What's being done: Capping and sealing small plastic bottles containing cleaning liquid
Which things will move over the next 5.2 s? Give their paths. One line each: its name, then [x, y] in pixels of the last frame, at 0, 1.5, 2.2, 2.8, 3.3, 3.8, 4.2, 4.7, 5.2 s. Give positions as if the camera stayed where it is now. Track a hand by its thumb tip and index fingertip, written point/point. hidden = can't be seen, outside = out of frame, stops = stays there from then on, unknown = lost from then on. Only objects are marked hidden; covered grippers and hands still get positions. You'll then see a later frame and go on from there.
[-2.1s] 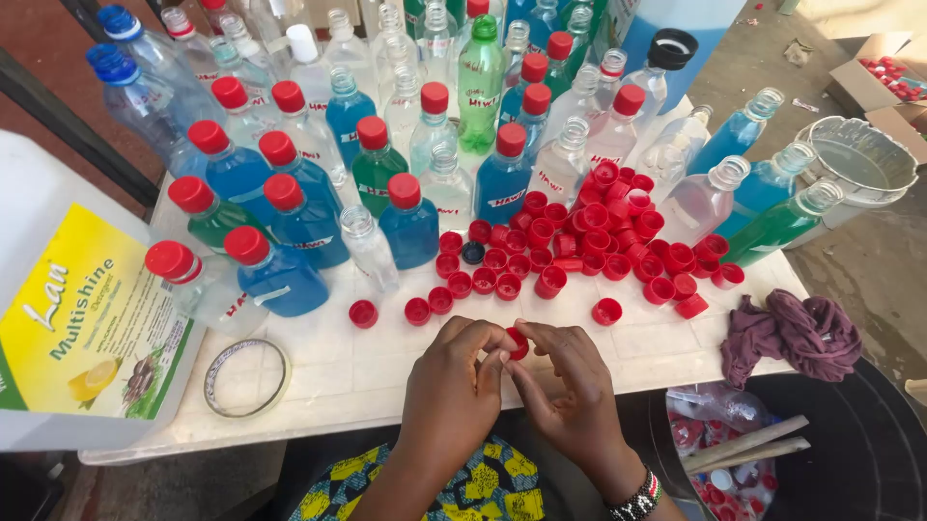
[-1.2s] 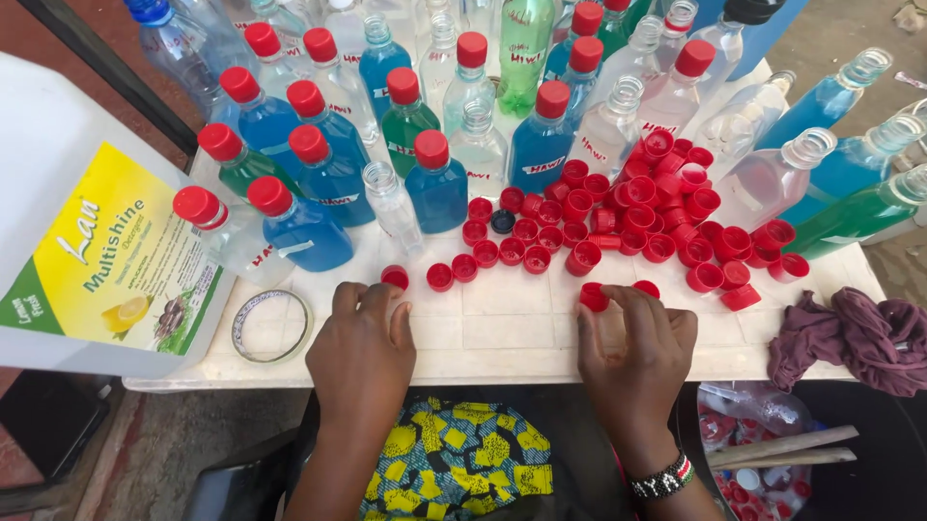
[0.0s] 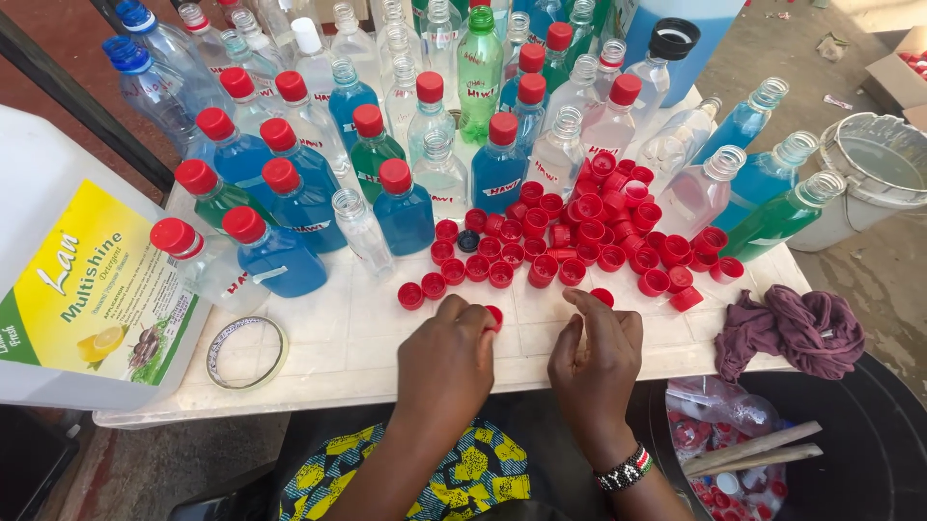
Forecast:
red bottle cap: [492, 317] [544, 299] stops
roll of masking tape: [246, 353] [246, 353] [246, 353] [246, 353] [246, 353] [246, 353] [288, 358] [450, 363] [482, 374]
left hand: [489, 333]/[486, 316] [580, 120]/[588, 68] [508, 268]/[511, 212] [494, 361]/[492, 322] [369, 345]/[350, 317] [286, 376]/[270, 360] [308, 383]/[303, 397] [447, 387]/[449, 382] [459, 361]/[480, 364]
right hand: [578, 321]/[567, 293] [582, 319]/[571, 309] [595, 324]/[579, 298] [560, 326]/[537, 298] [564, 313]/[556, 298] [567, 321]/[553, 295] [570, 328]/[552, 300] [550, 332]/[538, 316] [502, 345]/[498, 332]

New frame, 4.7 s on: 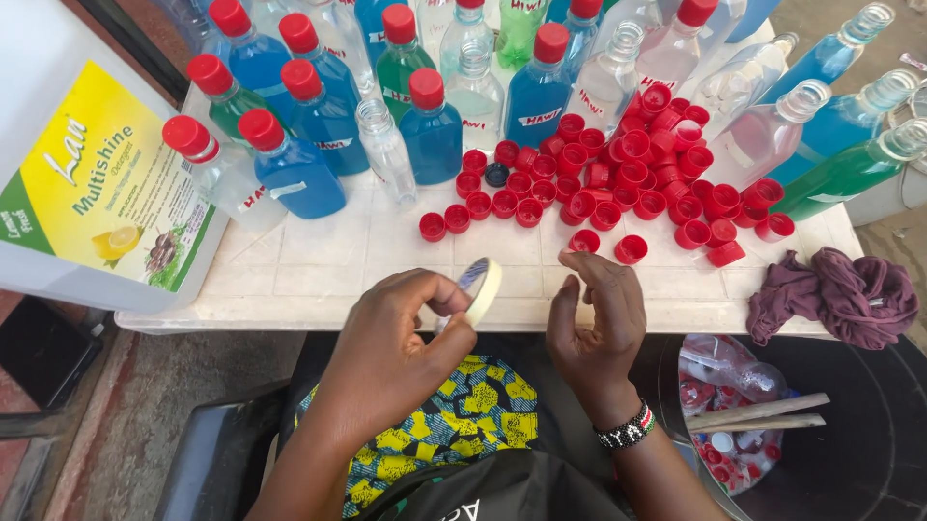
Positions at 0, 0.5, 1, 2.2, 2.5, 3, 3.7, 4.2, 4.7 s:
roll of masking tape: [471, 297] [502, 312] [525, 296] [487, 272] [500, 262] [511, 272] [506, 305] [522, 300] [480, 318]
left hand: [464, 322]/[465, 318] [479, 296]/[500, 302] [508, 304]/[525, 305] [457, 276]/[487, 267] [472, 285]/[489, 264] [487, 306]/[504, 296] [504, 323]/[523, 323] [506, 327]/[531, 336] [476, 326]/[481, 328]
right hand: [576, 277]/[565, 258] [523, 286]/[520, 272] [530, 274]/[528, 265] [511, 321]/[494, 304] [542, 295]/[520, 284] [570, 268]/[546, 263] [527, 293]/[515, 259] [540, 278]/[523, 254] [518, 318]/[495, 306]

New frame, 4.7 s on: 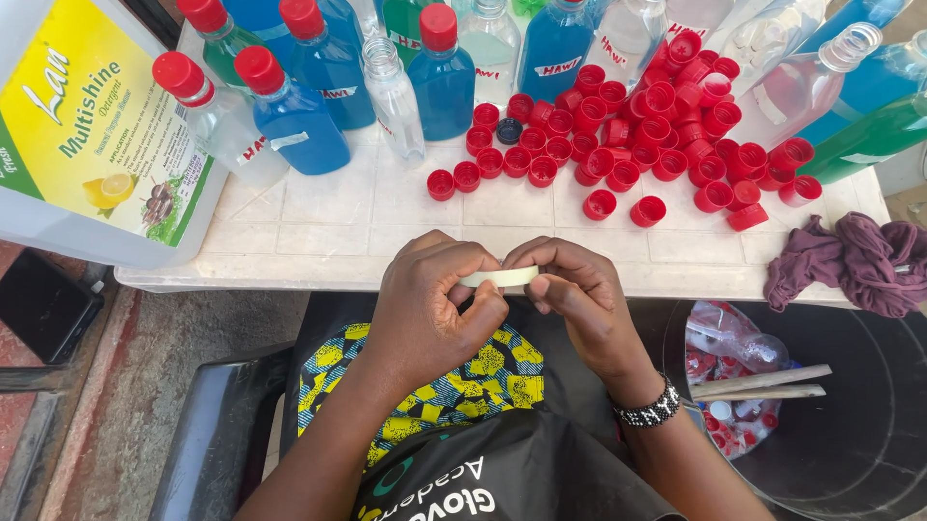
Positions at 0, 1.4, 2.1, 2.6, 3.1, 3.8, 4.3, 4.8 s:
roll of masking tape: [500, 279] [498, 285] [490, 287] [488, 298] [485, 303] [497, 298] stops
left hand: [493, 289]/[498, 291] [495, 292]/[498, 297] [484, 298]/[490, 300] [481, 302]/[483, 299] [481, 309]/[475, 310] [487, 309]/[495, 303] stops
right hand: [536, 282]/[511, 270] [534, 290]/[519, 290] [517, 295]/[506, 297] [514, 304]/[504, 310] [507, 299]/[498, 315] [523, 298]/[508, 317] [534, 308]/[508, 317] [530, 310]/[505, 320]

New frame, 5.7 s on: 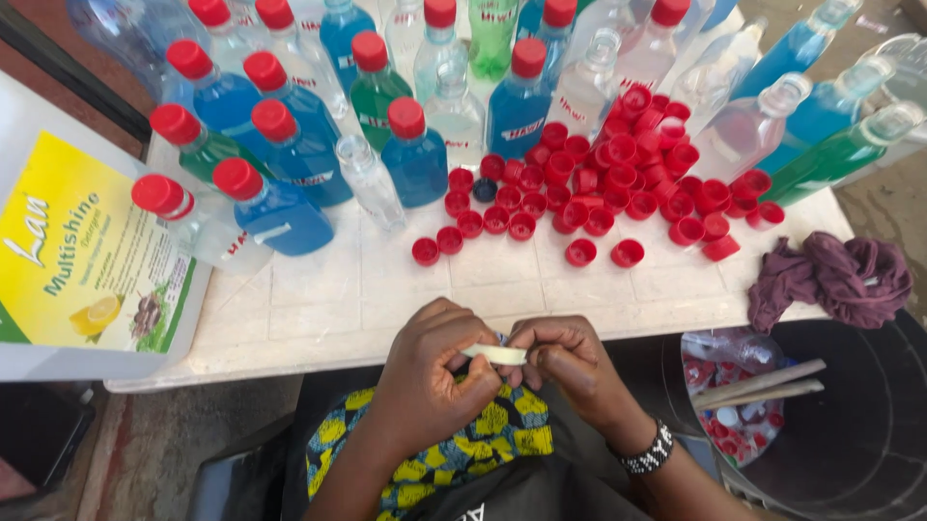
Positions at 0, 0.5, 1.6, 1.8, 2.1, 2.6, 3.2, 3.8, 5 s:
roll of masking tape: [495, 353] [487, 359] [484, 366] [487, 363] [488, 365] [497, 359] [493, 358] [492, 368] [473, 355]
left hand: [492, 357]/[496, 363] [477, 371]/[488, 374] [481, 371]/[486, 378] [482, 366]/[484, 380] [487, 377]/[486, 381] [509, 369]/[498, 377] [506, 368]/[491, 371] [505, 377]/[491, 375] [480, 370]/[482, 362]
right hand: [534, 363]/[504, 372] [519, 360]/[497, 373] [513, 370]/[492, 385] [517, 368]/[497, 383] [519, 371]/[501, 388] [522, 363]/[512, 383] [514, 361]/[512, 386] [522, 379]/[511, 393] [523, 352]/[488, 336]

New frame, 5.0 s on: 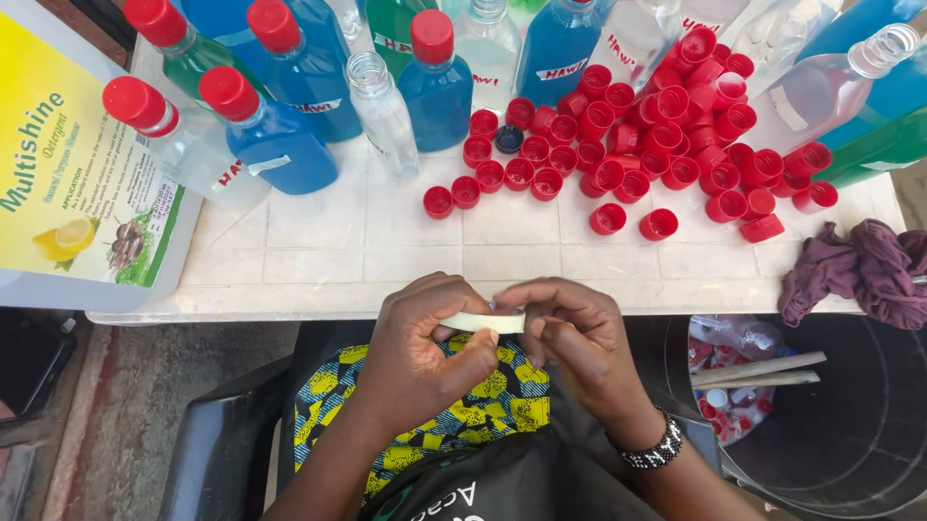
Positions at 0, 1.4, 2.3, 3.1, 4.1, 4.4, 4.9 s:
roll of masking tape: [482, 321] [490, 287] [446, 304] [468, 308] [489, 321] [482, 315] [469, 310]
left hand: [489, 338]/[491, 329] [498, 315]/[491, 322] [432, 306]/[440, 311] [473, 337]/[461, 338] [524, 351]/[510, 349] [508, 335]/[493, 334] [496, 327]/[490, 316]
right hand: [537, 322]/[499, 302] [532, 298]/[530, 310] [549, 310]/[539, 301] [579, 285]/[573, 287] [570, 288]/[566, 299] [571, 287]/[570, 296] [579, 290]/[571, 296]

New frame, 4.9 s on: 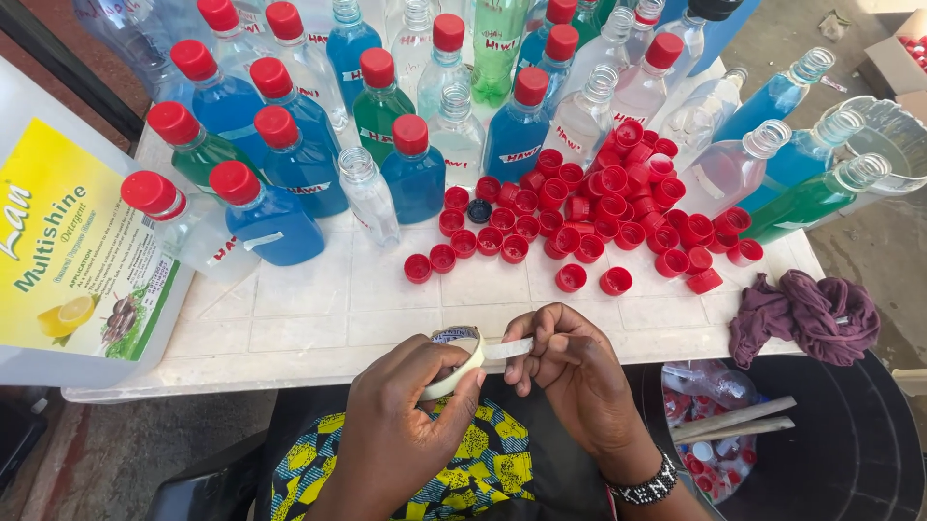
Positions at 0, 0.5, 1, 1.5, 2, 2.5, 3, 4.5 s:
roll of masking tape: [450, 362] [443, 353] [444, 349] [450, 346] [465, 338] [469, 317] [484, 318] [466, 360]
left hand: [476, 376]/[470, 365] [478, 370]/[467, 360] [477, 367]/[468, 362] [482, 371]/[476, 367] [477, 363]/[475, 356] [488, 356]/[498, 350] [507, 367]/[510, 329] [487, 388]/[475, 401]
right hand: [550, 339]/[543, 344] [532, 341]/[542, 327] [522, 348]/[514, 316] [496, 363]/[497, 347] [542, 351]/[508, 354] [512, 349]/[503, 391] [517, 347]/[522, 357] [490, 388]/[511, 392]

